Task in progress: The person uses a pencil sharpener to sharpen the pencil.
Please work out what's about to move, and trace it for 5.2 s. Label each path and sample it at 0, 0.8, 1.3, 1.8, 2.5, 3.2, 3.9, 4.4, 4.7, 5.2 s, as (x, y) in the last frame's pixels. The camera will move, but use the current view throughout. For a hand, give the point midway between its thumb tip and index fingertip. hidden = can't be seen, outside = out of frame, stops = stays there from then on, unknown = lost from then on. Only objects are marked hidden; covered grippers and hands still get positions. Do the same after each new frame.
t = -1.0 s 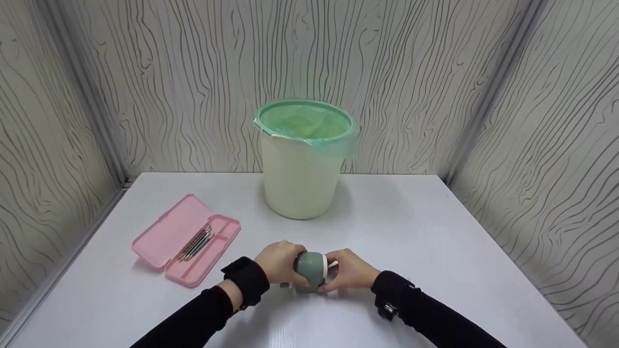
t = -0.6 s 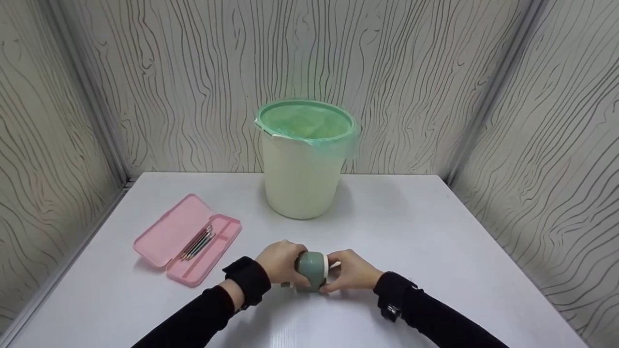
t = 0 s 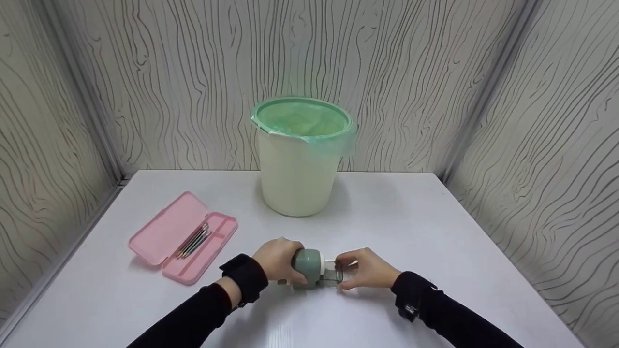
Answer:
clear plastic shavings drawer: (331, 274) (346, 238) (351, 153) (345, 115) hidden hidden hidden (326, 112) (336, 114) (350, 122)
right hand: (343, 285) (361, 248) (367, 168) (360, 131) (340, 115) (328, 118) (331, 120) (342, 115) (353, 119) (365, 135)

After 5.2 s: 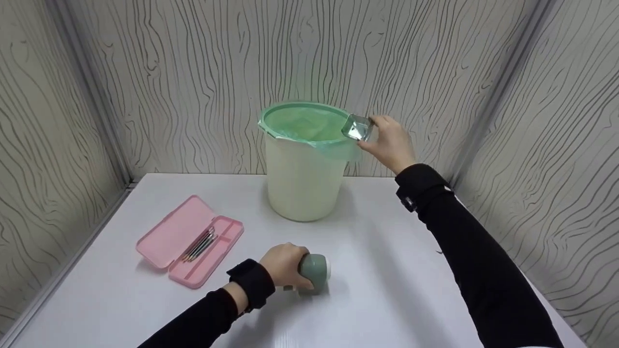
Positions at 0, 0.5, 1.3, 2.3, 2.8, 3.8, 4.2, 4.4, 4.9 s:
green hand-crank pencil sharpener: (312, 272) (313, 272) (312, 272) (313, 272) (313, 272) (313, 272) (316, 265) (333, 253) (386, 228)
clear plastic shavings drawer: (357, 128) (354, 183) (344, 273) (333, 280) (327, 282) hidden hidden hidden hidden
left hand: (317, 282) (318, 283) (317, 283) (318, 284) (318, 283) (319, 282) (316, 266) (303, 252) (269, 224)
right hand: (371, 140) (369, 196) (359, 282) (344, 288) (332, 291) (325, 291) (333, 283) (347, 271) (396, 250)

